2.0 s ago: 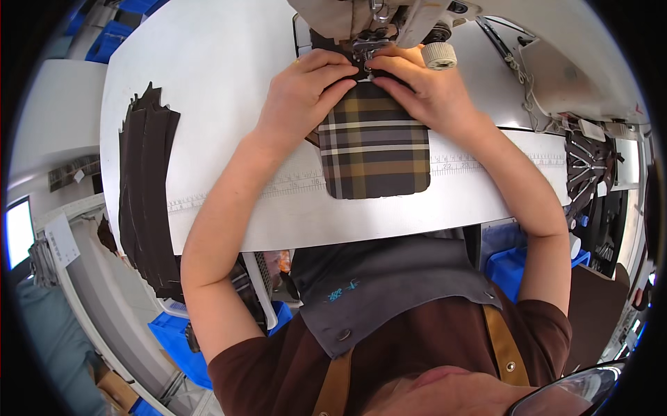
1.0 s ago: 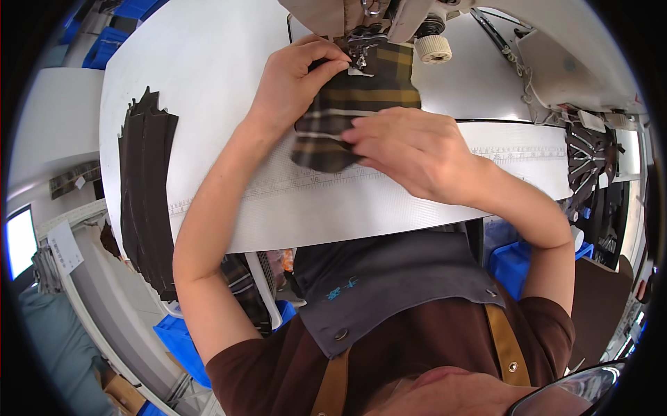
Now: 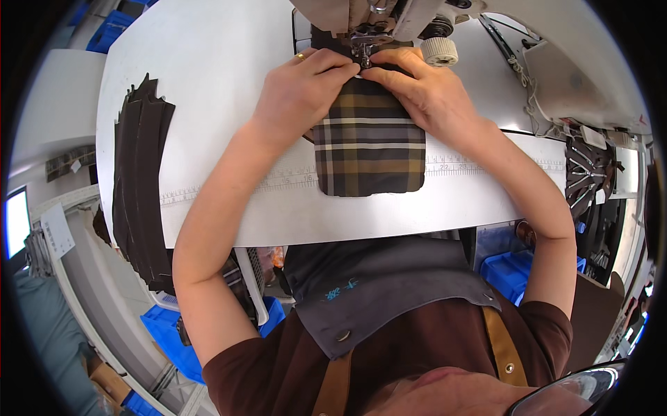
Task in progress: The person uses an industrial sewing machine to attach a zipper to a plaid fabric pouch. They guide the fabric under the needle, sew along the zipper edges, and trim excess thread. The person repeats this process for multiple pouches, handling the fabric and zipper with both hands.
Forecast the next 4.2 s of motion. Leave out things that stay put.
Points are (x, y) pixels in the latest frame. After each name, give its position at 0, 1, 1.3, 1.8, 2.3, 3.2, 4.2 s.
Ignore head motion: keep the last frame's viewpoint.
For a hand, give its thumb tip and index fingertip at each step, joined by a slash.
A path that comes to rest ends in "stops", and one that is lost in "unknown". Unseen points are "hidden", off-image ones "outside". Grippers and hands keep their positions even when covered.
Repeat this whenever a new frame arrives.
plaid fabric panel with zipper: (369, 127) (363, 124) (359, 121) (327, 99) (250, 53) (351, 150) (358, 153)
left hand: (336, 77)/(356, 68) (325, 71)/(343, 63) (322, 73)/(343, 64) outside (131, 64)/(137, 48) (376, 236)/(391, 187) (341, 99)/(346, 73)
right hand: (391, 88)/(374, 71) (374, 88)/(361, 62) (366, 97)/(362, 67) (365, 92)/(365, 74) (363, 121)/(356, 78) (372, 133)/(348, 120) (382, 151)/(371, 136)

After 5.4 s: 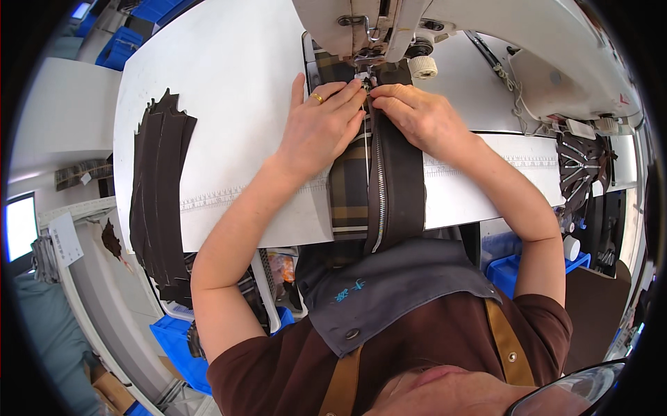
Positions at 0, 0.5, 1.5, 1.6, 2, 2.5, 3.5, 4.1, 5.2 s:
plaid fabric panel with zipper: (377, 161) (382, 168) (378, 144) (375, 145) (375, 143) (374, 159) (389, 173) (388, 168) (391, 163)
dark brown fabric strip: hidden hidden hidden hidden (154, 203) (295, 209) (335, 172) (335, 167) (340, 168)
left hand: (357, 114)/(363, 92) (357, 161)/(365, 147) (326, 123)/(325, 107) (254, 147)/(250, 136) (173, 142)/(163, 147) (266, 207)/(280, 176) (344, 125)/(362, 93) (339, 113)/(356, 91) (348, 132)/(368, 95)
right hand: (387, 112)/(379, 100) (378, 123)/(373, 104) (387, 120)/(376, 101) (389, 119)/(377, 99) (388, 119)/(376, 99) (378, 121)/(372, 103) (376, 128)/(376, 107) (375, 130)/(376, 109) (382, 140)/(388, 74)

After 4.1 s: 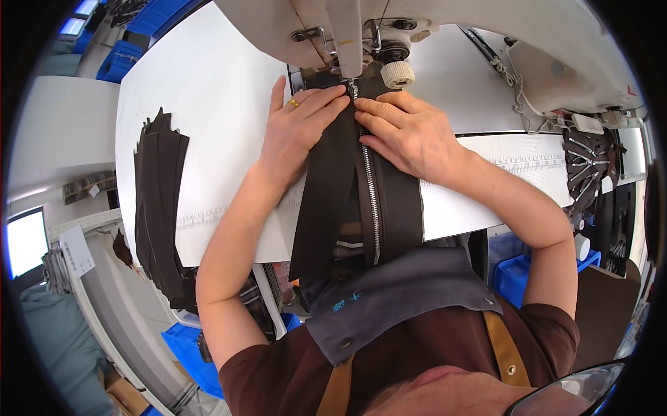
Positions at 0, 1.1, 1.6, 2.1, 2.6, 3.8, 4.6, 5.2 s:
plaid fabric panel with zipper: (381, 177) (386, 171) (385, 172) (382, 166) (381, 166) (383, 165) (381, 163) (385, 171)
left hand: (328, 122)/(344, 98) (340, 141)/(358, 101) (346, 139)/(356, 99) (354, 137)/(356, 98) (348, 139)/(351, 99) (355, 141)/(356, 99) (356, 139)/(356, 99) (330, 130)/(349, 106)
right hand: (367, 138)/(365, 116) (374, 148)/(378, 77) (372, 146)/(369, 70) unknown

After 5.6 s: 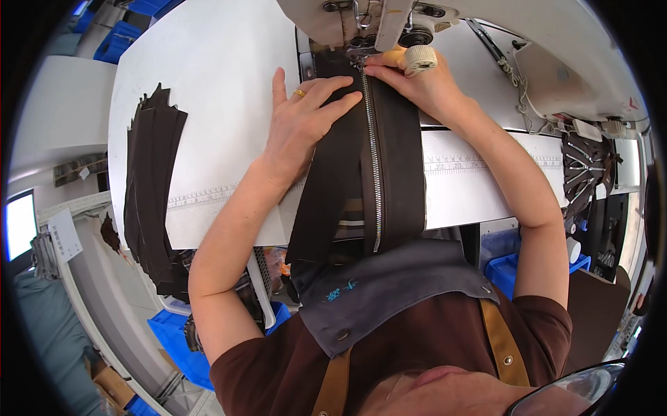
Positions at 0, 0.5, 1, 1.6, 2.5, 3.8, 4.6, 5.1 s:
plaid fabric panel with zipper: (388, 161) (391, 159) (393, 158) (389, 157) (389, 157) (384, 160) (385, 154) (382, 140)
dark brown fabric strip: (329, 172) (334, 174) (337, 173) (331, 168) (352, 171) (350, 165) (353, 160) (353, 157)
left hand: (330, 117)/(357, 95) (355, 132)/(361, 94) (335, 120)/(361, 94) (325, 106)/(358, 79) (354, 239)/(358, 217) (344, 205)/(357, 193) (354, 121)/(345, 93) (358, 120)/(356, 90)
right hand: (368, 70)/(377, 65) (369, 71)/(371, 63) (368, 71)/(379, 66) (398, 86)/(363, 59) (405, 224)/(386, 195) (400, 222)/(383, 197) (400, 228)/(380, 205) (399, 213)/(379, 184)

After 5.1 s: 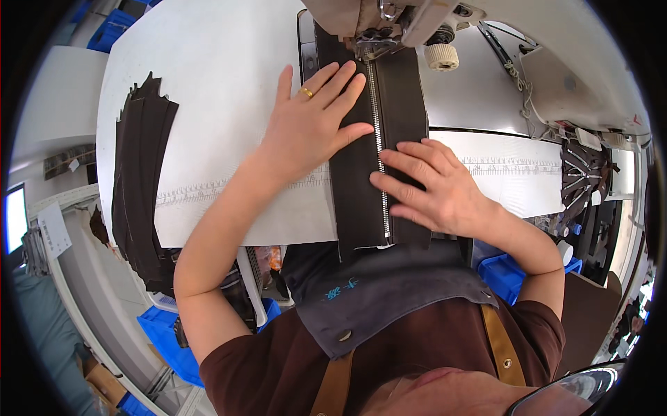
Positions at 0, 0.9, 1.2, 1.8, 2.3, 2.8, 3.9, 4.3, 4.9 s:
plaid fabric panel with zipper: (384, 137) (376, 158) (375, 144) (374, 135) (373, 126) (371, 130) (372, 130) (372, 122) (372, 130)
dark brown fabric strip: (352, 154) (343, 82) (339, 59) (336, 51) (335, 48) (331, 44) (338, 71) (335, 44) (335, 42)
left hand: (360, 115)/(359, 84) (362, 110)/(363, 83) (357, 106)/(366, 82) (342, 95)/(364, 79) (333, 82)/(354, 70) (351, 80)/(353, 70) (343, 59)/(345, 56) (351, 81)/(354, 66) (350, 77)/(356, 68)
right hand: (398, 213)/(380, 183) (393, 143)/(373, 120) (387, 112)/(370, 90) (404, 102)/(376, 82) (406, 46)/(403, 63) (371, 75)/(373, 69) (370, 94)/(370, 87) (442, 68)/(461, 76) (384, 91)/(375, 75)

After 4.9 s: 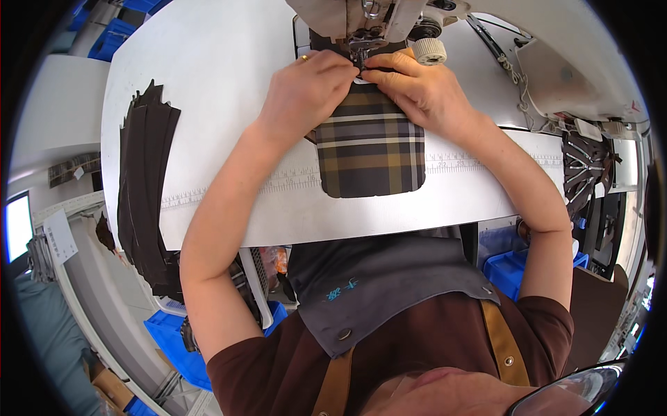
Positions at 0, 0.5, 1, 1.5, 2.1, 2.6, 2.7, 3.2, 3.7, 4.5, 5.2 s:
plaid fabric panel with zipper: (370, 130) (344, 101) (366, 109) (359, 127) (370, 129) (367, 119) (367, 120) (364, 117) (364, 119) (368, 122) (278, 175)
dark brown fabric strip: (329, 45) (324, 61) (326, 64) (324, 66) (330, 50) (328, 44) hidden hidden hidden hidden (255, 188)
left hand: (346, 79)/(351, 69) (340, 64)/(346, 60) (345, 65)/(347, 62) (344, 68)/(346, 64) (332, 87)/(350, 78) (332, 73)/(349, 68) (333, 77)/(351, 70) (333, 71)/(351, 66) (332, 72)/(349, 66) (323, 75)/(331, 66) (322, 237)/(322, 230)
right hand: (380, 91)/(370, 76) (333, 131)/(341, 120) (382, 159)/(382, 148) (363, 155)/(349, 110) (397, 96)/(369, 77) (396, 87)/(366, 67) (398, 88)/(368, 68) (390, 83)/(361, 67) (389, 85)/(363, 66) (391, 78)/(387, 59) (489, 68)/(495, 53)

